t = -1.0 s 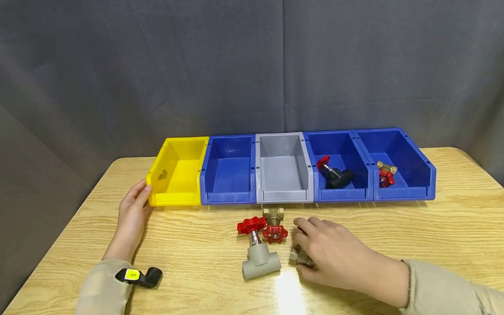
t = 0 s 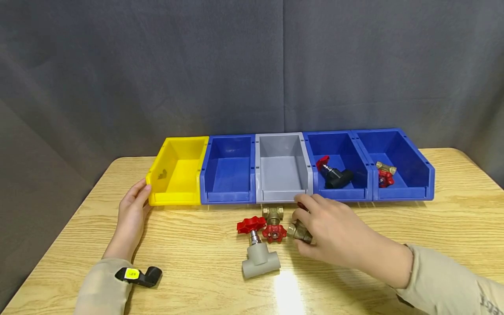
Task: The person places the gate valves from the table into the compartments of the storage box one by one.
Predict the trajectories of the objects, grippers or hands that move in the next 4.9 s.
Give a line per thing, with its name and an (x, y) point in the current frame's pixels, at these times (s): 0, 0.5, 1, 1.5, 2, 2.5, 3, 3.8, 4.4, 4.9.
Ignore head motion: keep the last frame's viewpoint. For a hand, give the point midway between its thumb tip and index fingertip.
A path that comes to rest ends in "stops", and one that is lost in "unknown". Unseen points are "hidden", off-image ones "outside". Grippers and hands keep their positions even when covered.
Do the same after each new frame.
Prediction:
angled brass valve with red handwheel: (301, 228) (296, 216) (290, 205) (287, 195) (281, 185) (280, 177) (276, 172) (271, 179) (277, 181) (277, 181)
right hand: (295, 225) (288, 213) (282, 203) (279, 194) (278, 185) (278, 182) (276, 178) (274, 183) (270, 170) (270, 173)

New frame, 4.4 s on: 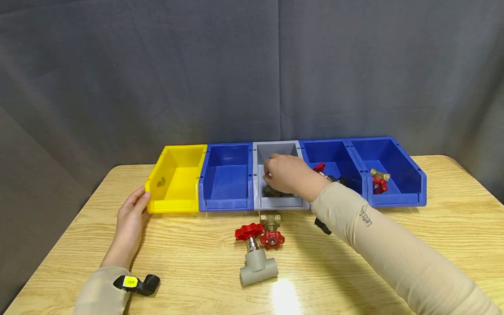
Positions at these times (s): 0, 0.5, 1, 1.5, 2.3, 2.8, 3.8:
right hand: (267, 176) (268, 179) (271, 191) (289, 195) (325, 192) (345, 183) (385, 157)

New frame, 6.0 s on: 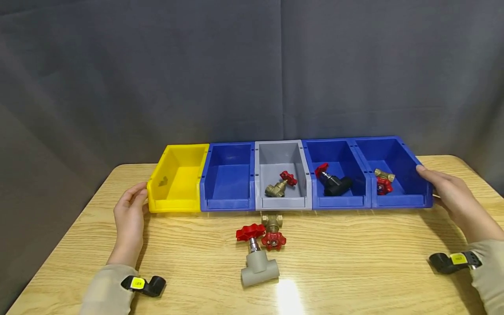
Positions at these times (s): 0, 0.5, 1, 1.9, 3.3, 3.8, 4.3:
left hand: (154, 184) (148, 177) (160, 168) (231, 198) (266, 242) stops

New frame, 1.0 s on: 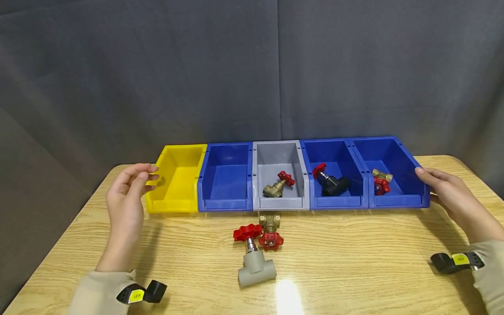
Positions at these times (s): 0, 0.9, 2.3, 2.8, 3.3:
left hand: (157, 168) (228, 199) (264, 243) stops

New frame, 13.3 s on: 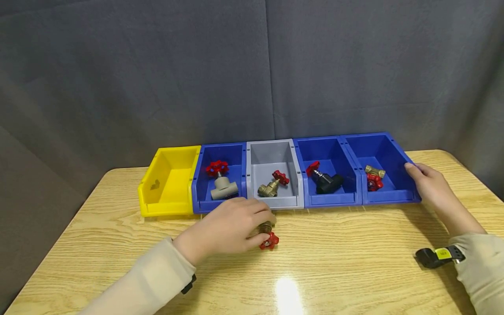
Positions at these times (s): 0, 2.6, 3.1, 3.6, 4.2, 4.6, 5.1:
straight brass valve with red handwheel: (267, 233) (269, 239) (267, 240) (259, 243) (233, 242) (221, 240) (208, 240)
left hand: (271, 225) (276, 241) (275, 240) (270, 238) (248, 237) (236, 235) (224, 236)

